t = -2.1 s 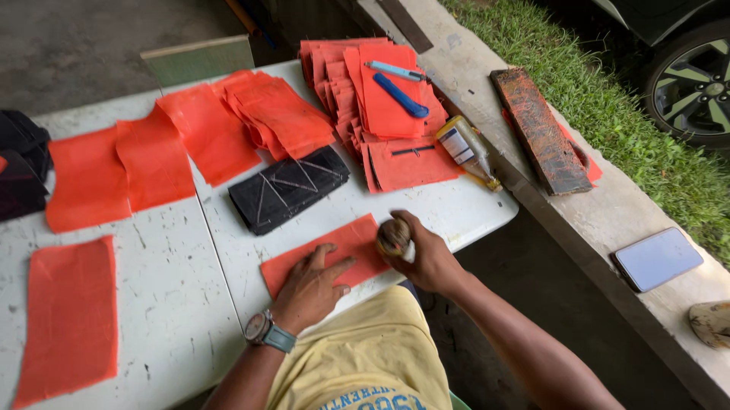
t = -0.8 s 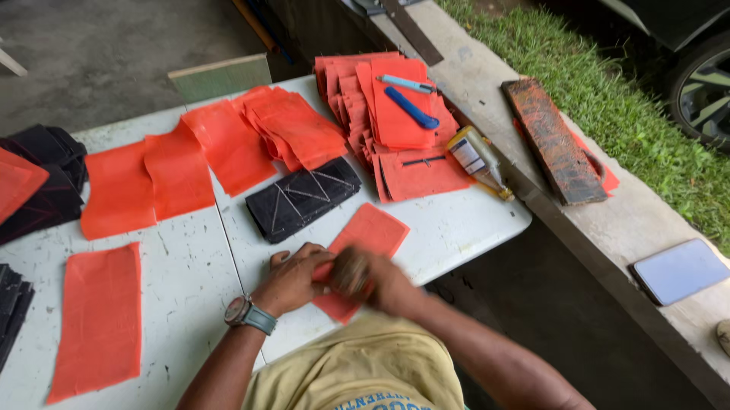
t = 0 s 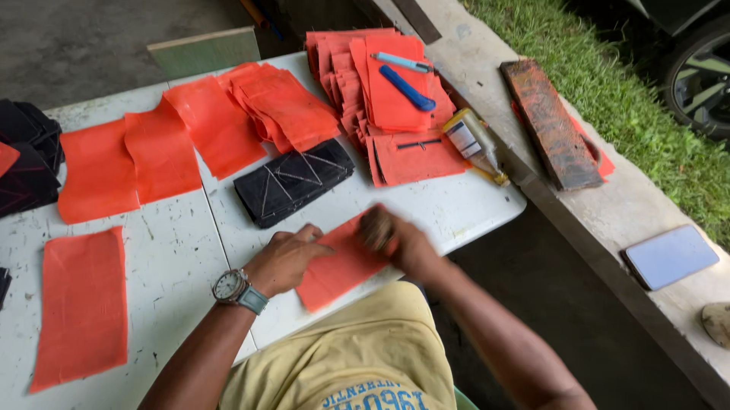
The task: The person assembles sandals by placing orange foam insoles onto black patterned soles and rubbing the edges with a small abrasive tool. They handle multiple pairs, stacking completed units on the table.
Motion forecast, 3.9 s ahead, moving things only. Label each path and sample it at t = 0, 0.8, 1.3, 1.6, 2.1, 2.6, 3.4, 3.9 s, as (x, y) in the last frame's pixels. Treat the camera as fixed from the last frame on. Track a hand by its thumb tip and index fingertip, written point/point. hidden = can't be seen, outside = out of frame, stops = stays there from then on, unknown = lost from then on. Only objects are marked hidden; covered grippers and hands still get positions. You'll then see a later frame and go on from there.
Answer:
small glue-crusted jar with yellow label: (376, 230) (392, 227) (394, 258) (401, 249) (406, 225) (390, 245) (441, 205) (445, 201)
black stitched panel with orange backing: (343, 260) (343, 242) (339, 247) (340, 246) (327, 266) (337, 285) (322, 267) (294, 252)
left hand: (302, 273)/(331, 255) (340, 266)/(344, 231) (342, 264)/(340, 225) (342, 266)/(342, 225) (317, 276)/(338, 254) (313, 293)/(306, 273) (320, 325)/(325, 277) (253, 267)/(245, 248)
right hand: (374, 245)/(367, 214) (394, 238)/(401, 191) (394, 259)/(391, 220) (397, 266)/(395, 220) (403, 238)/(412, 185) (382, 266)/(398, 203) (425, 221)/(467, 168) (434, 230)/(489, 171)

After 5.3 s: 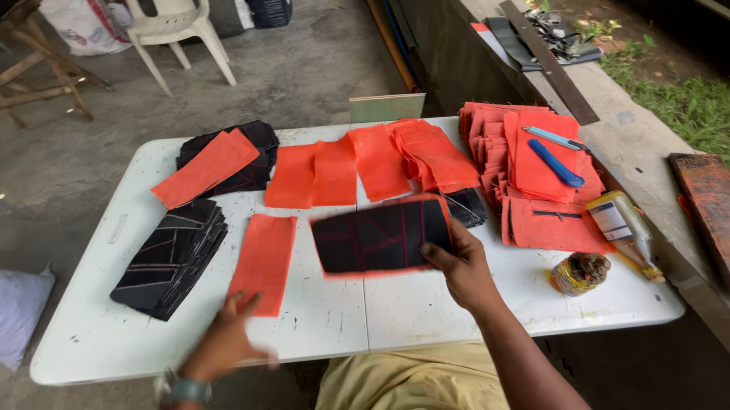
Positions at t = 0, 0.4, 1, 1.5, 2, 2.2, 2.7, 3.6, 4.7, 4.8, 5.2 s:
black stitched panel with orange backing: (382, 237) (423, 322) (426, 325) (425, 318) (322, 293) (324, 281) (278, 266) stops
black stitched panel with orange backing: (262, 264) (290, 296) (357, 299) (317, 291) (293, 265) (290, 259) hidden hidden hidden hidden hidden
black stitched panel: (465, 206) (465, 206) (465, 206) (465, 206) (465, 206) (465, 206) (465, 206) (454, 231) (429, 300) stops
orange rectangular sheet: (381, 162) (381, 162) (381, 162) (381, 162) (381, 162) (381, 162) (381, 162) (381, 162) (381, 162) (383, 148) (384, 140)
left hand: (277, 363)/(262, 292) (263, 303)/(259, 291) (325, 227)/(341, 221) (324, 249)/(320, 219) (312, 288)/(274, 259) (358, 297)/(325, 259) (395, 247)/(388, 218) (420, 211)/(412, 218) (376, 192)/(374, 189) (373, 184)/(373, 185) (372, 173)/(374, 172)
right hand: (421, 248)/(418, 222) (452, 292)/(445, 268) (453, 293)/(444, 267) (453, 291)/(447, 258) (453, 273)/(443, 259) (438, 295)/(425, 283) (423, 308)/(423, 287) (504, 258)/(508, 227) (458, 256)/(453, 242) (448, 247)/(449, 231) (391, 186)/(390, 162)

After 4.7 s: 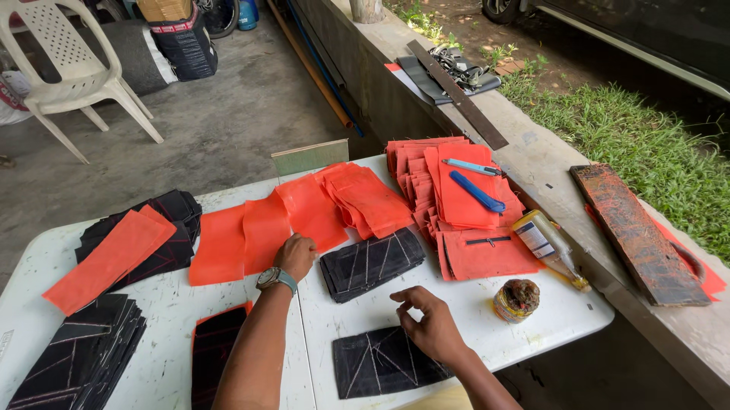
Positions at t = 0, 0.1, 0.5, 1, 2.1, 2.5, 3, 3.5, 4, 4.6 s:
orange rectangular sheet: (313, 213) (308, 213) (305, 210) (293, 221) (301, 218) (302, 215) (303, 212) (302, 210) (303, 209) (342, 209)
left hand: (314, 253)/(312, 250) (309, 246)/(310, 247) (302, 240)/(305, 237) (283, 248)/(283, 235) (307, 233)/(308, 238) (310, 241)/(300, 232) (311, 239)/(301, 230) (317, 230)/(302, 225) (324, 232)/(305, 225) (277, 248)/(268, 244)
right hand: (402, 312)/(394, 298) (390, 305)/(387, 288) (323, 250)/(317, 226) (311, 252)/(308, 225) (322, 252)/(321, 236) (327, 240)/(323, 235) (323, 242)/(323, 233) (330, 229)/(328, 231) (331, 226)/(331, 229) (364, 196)/(363, 201)

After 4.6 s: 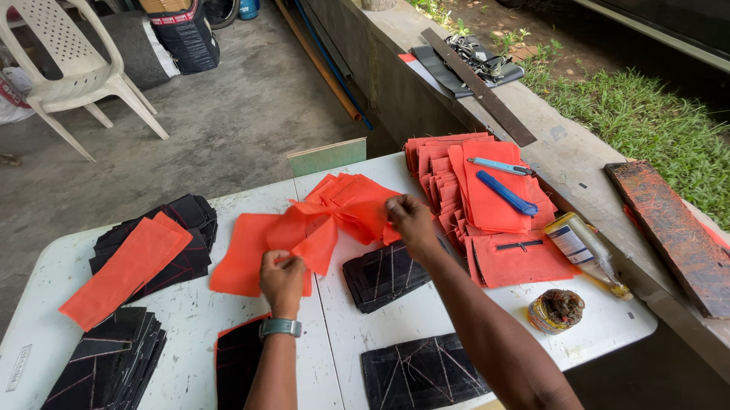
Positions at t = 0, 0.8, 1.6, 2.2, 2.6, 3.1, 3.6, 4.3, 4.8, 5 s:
orange rectangular sheet: (365, 215) (386, 226) (410, 318) (452, 370) (468, 321) (417, 351) (420, 370) (422, 372) (415, 399) outside
bunch of stuck-together orange sheets: (271, 248) (295, 217) (306, 241) stops
left hand: (298, 257)/(288, 253) (342, 219)/(339, 202) (392, 389)/(392, 351) (435, 395)/(482, 375) (427, 337)/(436, 319) (371, 365)/(370, 343) (377, 392)/(361, 356) (395, 397)/(366, 345) outside/(360, 378) outside/(352, 378)
right hand: (389, 202)/(387, 207) (410, 215)/(411, 216) (473, 348)/(464, 291) (503, 370)/(507, 357) (524, 372)/(544, 297) (501, 359)/(496, 322) (492, 368)/(495, 333) outside/(479, 408) outside outside/(485, 403)

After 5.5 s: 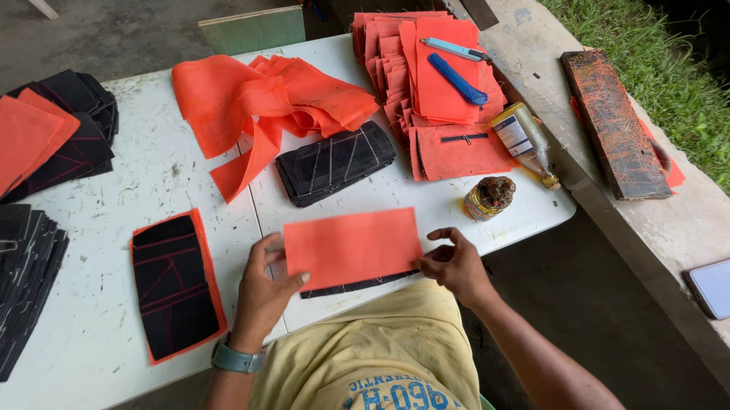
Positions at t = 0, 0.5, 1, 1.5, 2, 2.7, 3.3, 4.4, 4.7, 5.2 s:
orange rectangular sheet: (352, 247) (353, 254) (354, 256) (354, 258) (356, 258) (351, 261) (355, 259) (338, 266) (344, 265) (347, 258)
left hand: (309, 275)/(279, 231) (310, 287)/(275, 243) (311, 289)/(278, 245) (311, 290)/(279, 244) (313, 287)/(283, 242) (328, 316)/(346, 281) (317, 329)/(314, 284) (333, 257)/(323, 238) (326, 241)/(315, 240) (325, 241)/(314, 239)
right hand: (417, 261)/(429, 239) (416, 264)/(429, 242) (417, 268)/(428, 242) (420, 272)/(428, 241) (418, 275)/(426, 242) (411, 314)/(375, 282) (442, 302)/(414, 273) (353, 239)/(349, 225) (366, 232)/(363, 212) (371, 232)/(368, 208)

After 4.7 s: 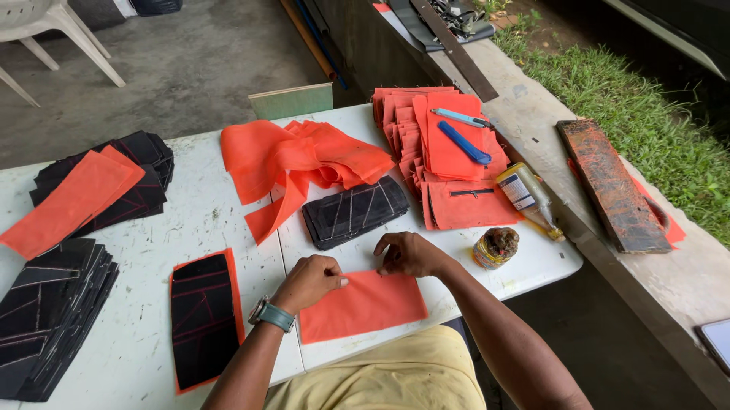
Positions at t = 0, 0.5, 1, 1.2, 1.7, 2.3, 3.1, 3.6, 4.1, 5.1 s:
orange rectangular sheet: (362, 303) (365, 296) (364, 294) (364, 294) (365, 290) (360, 287) (363, 283) (362, 285) (353, 287) (355, 288)
left hand: (346, 279)/(335, 278) (345, 279)/(335, 277) (338, 274)/(327, 276) (339, 274)/(326, 276) (341, 276)/(325, 258) (303, 284)/(293, 268) (308, 281)/(297, 269) (308, 282)/(289, 281) (324, 254)/(323, 254) (395, 289)/(400, 273)
right hand: (382, 273)/(380, 254) (387, 272)/(385, 250) (385, 261)/(389, 244) (385, 259)/(389, 244) (385, 253)/(390, 230) (349, 307)/(334, 279) (345, 306)/(332, 276) (326, 331)/(309, 306) (403, 237)/(406, 233) (396, 245)/(402, 227)

